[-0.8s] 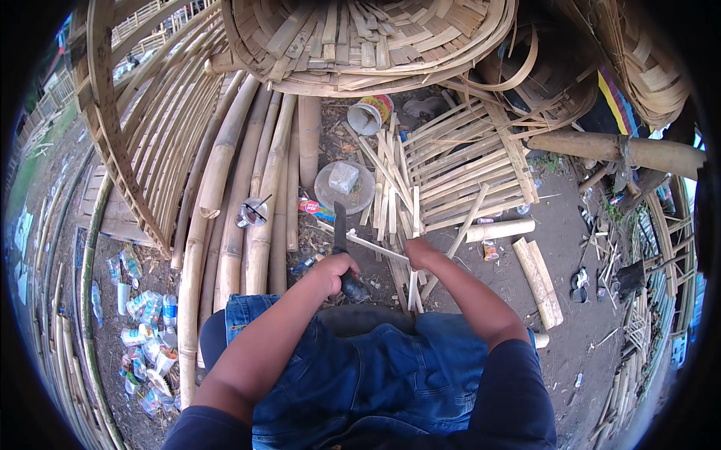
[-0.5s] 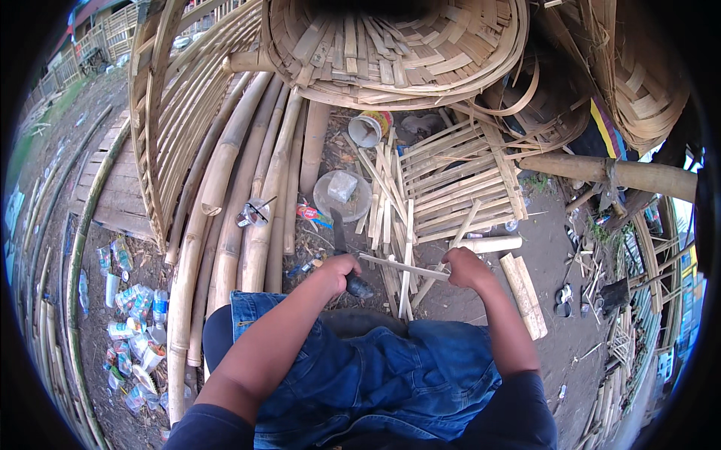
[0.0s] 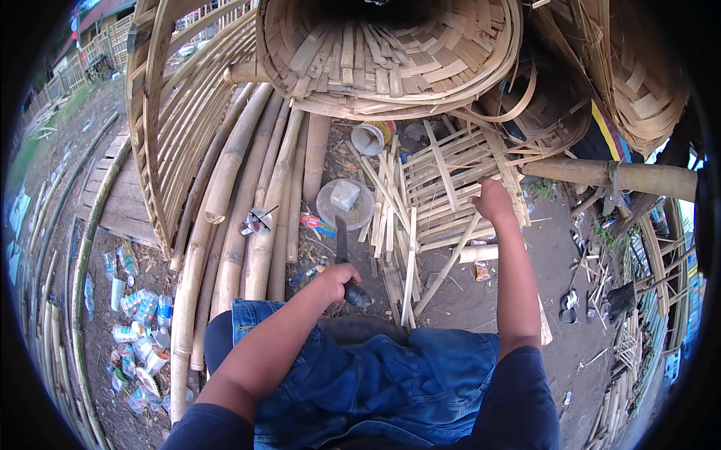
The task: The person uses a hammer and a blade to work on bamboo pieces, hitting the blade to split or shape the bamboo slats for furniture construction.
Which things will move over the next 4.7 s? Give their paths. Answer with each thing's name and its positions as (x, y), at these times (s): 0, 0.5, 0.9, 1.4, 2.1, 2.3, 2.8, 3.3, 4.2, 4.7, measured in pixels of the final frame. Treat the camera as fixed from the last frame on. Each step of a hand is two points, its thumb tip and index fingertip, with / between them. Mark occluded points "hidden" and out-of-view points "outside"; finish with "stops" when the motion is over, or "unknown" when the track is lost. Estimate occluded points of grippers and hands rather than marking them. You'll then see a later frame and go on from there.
dark-handled machete: (342, 254) (345, 259) (346, 264) (367, 271) (339, 271) (332, 274) (324, 275) (336, 273) (342, 278) (341, 278)
short bamboo slat: (440, 164) (402, 195) stops
long bamboo slat: (449, 263) (449, 263) (449, 263) (449, 263) (449, 263) (449, 263) (449, 263) (449, 263) (450, 238) (433, 220)
left hand: (360, 278)/(358, 274) (359, 283)/(357, 279) (356, 287)/(354, 285) (361, 305)/(360, 297) (339, 298)/(336, 293) (333, 300)/(330, 293) (329, 304)/(324, 297) (341, 305)/(336, 298) (344, 311)/(340, 303) (346, 311)/(341, 304)
right hand: (474, 200)/(481, 187) (417, 283)/(421, 284) (410, 277)/(410, 285) (374, 296)/(375, 306) (436, 278)/(434, 281) (463, 285)/(459, 287) (480, 287)/(476, 293) (448, 256)/(448, 255) (424, 278)/(426, 270) (410, 262)/(414, 256)

